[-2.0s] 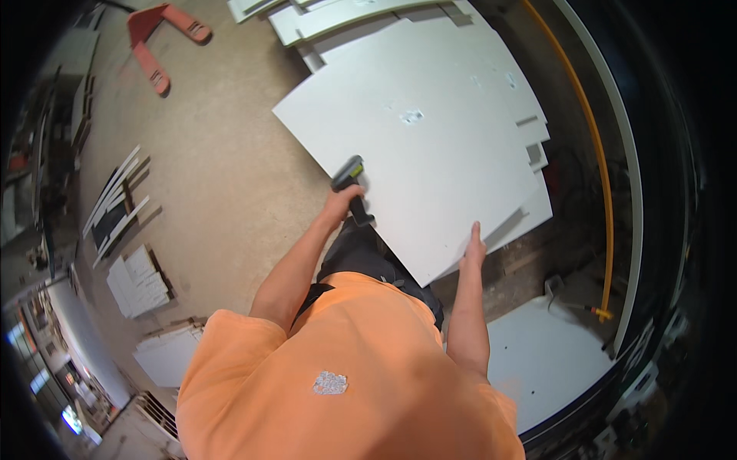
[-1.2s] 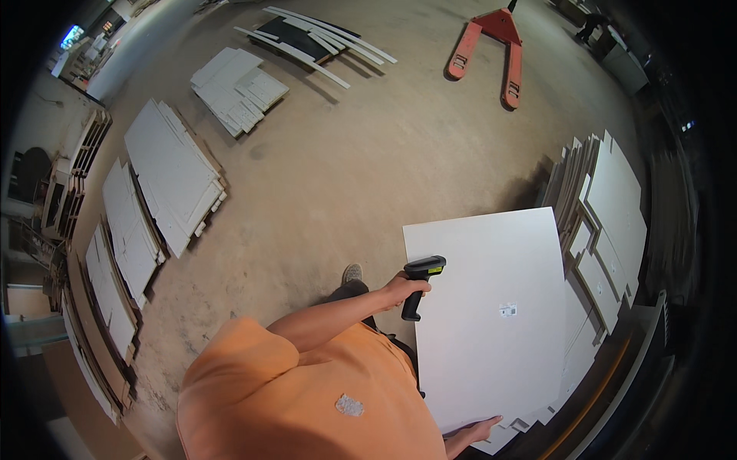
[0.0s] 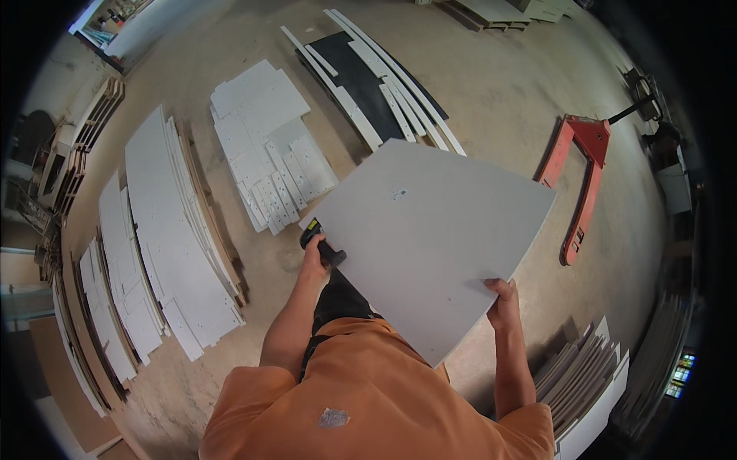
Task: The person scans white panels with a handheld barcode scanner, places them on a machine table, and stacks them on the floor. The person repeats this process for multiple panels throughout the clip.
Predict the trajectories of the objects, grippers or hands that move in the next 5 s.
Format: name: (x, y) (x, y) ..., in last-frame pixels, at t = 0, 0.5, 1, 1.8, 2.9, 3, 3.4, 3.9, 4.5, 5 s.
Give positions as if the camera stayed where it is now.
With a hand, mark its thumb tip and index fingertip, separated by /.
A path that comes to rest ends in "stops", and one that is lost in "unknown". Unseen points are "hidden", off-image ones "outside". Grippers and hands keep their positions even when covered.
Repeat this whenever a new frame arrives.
black handheld barcode scanner: (317, 240) (313, 159) (253, 150) (291, 189) (366, 458) outside outside outside (553, 426) (570, 415)
large white square panel: (424, 230) (405, 157) (373, 84) (337, 52) (337, 52) (337, 52) (337, 52) (337, 52) (337, 52) hidden
left hand: (325, 234)/(328, 240) (316, 156)/(320, 164) (259, 148)/(261, 153) (300, 187)/(301, 192) (358, 456)/(361, 449) outside/(374, 455) outside outside (551, 430)/(547, 427) (568, 419)/(565, 415)
right hand: (491, 286)/(486, 271) (423, 142)/(425, 143) (376, 66)/(378, 67) (314, 154)/(314, 156) outside outside outside outside outside/(495, 457) outside/(502, 458)

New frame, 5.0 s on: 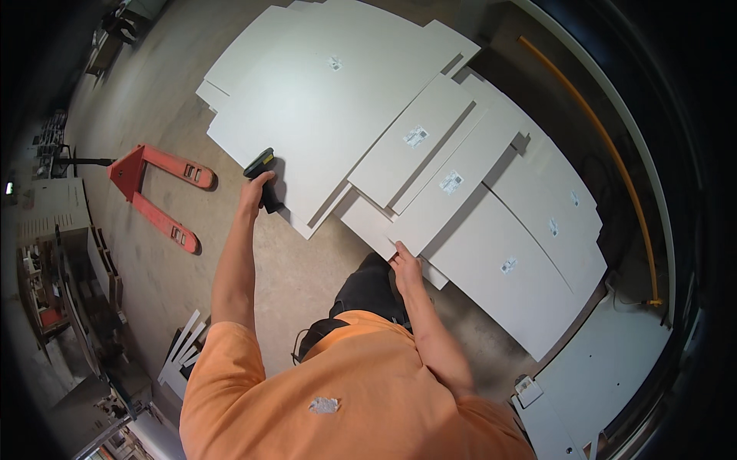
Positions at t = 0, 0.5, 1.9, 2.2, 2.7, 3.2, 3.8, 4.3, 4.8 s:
black handheld barcode scanner: (263, 174) (260, 183) (253, 180) (255, 184) (257, 184) (257, 185) (425, 262) (482, 315) (568, 291)
long narrow white panel: (454, 182) (460, 178) (483, 192) (478, 185) (477, 185) (476, 190) (516, 222) (521, 224) (609, 330)
left hand: (270, 172)/(271, 180) (267, 181)/(271, 189) (260, 178)/(267, 185) (261, 184)/(268, 190) (262, 183)/(269, 189) (263, 185)/(268, 191) (419, 281)/(412, 275) (484, 329)/(473, 327) (571, 302)/(564, 300)
right hand: (399, 242)/(396, 241) (405, 253)/(403, 251) (402, 256)/(400, 255) (403, 253)/(402, 254) (406, 254)/(404, 255) (448, 256)/(445, 264) (530, 309)/(524, 310) (509, 267)/(512, 264) (583, 361)/(578, 363)

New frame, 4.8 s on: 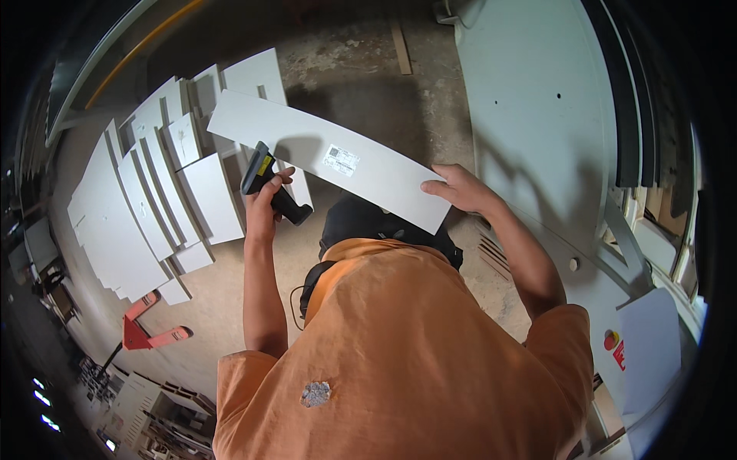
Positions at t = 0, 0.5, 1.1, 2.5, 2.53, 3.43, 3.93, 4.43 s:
black handheld barcode scanner: (266, 178) (477, 242) (523, 348) (608, 328) (608, 330) (575, 355) (549, 368) (513, 385)
long narrow white panel: (334, 159) (523, 332) (510, 366) (590, 348) (590, 347) (595, 345) hidden hidden
left hand: (276, 183)/(287, 179) (481, 250)/(471, 251) (522, 352)/(516, 351) (607, 330)/(603, 330) (607, 331)/(604, 330) (576, 355)/(572, 356) (552, 368)/(551, 366) (517, 382)/(517, 378)
right hand: (422, 188)/(434, 188) (507, 336)/(500, 335) (485, 370)/(476, 369) (577, 340)/(575, 339) (579, 339)/(576, 338) (569, 320)/(565, 320) (555, 310)/(555, 310) (516, 309)/(517, 307)

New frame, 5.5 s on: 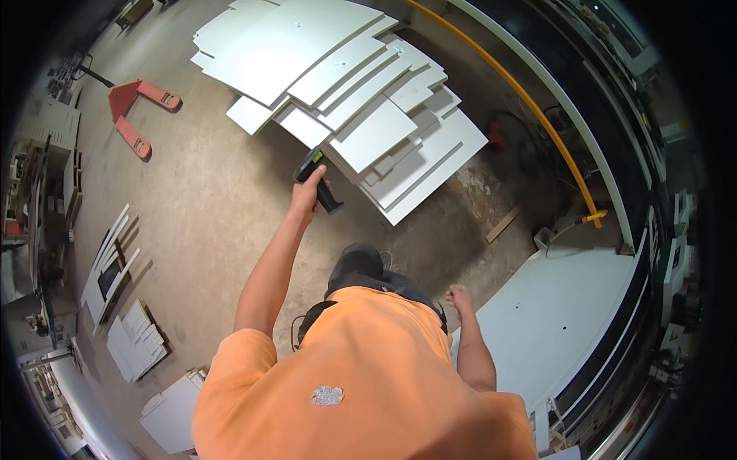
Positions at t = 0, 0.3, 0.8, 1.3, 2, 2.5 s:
black handheld barcode scanner: (314, 175) (298, 105) (369, 143) (497, 143) (569, 103) (575, 104)
shorter narrow white panel: (339, 66) (339, 66) (369, 95) (518, 127) (574, 110) (573, 95)
left hand: (323, 167)/(325, 181) (309, 100)/(305, 111) (379, 138)/(376, 145) (501, 157)/(489, 155) (572, 110)/(563, 105) (580, 109)/(574, 113)
right hand: (451, 287)/(449, 289) (475, 222)/(473, 223) (398, 146)/(396, 150) (548, 160)/(538, 151) (591, 145)/(584, 139) (591, 120)/(585, 118)

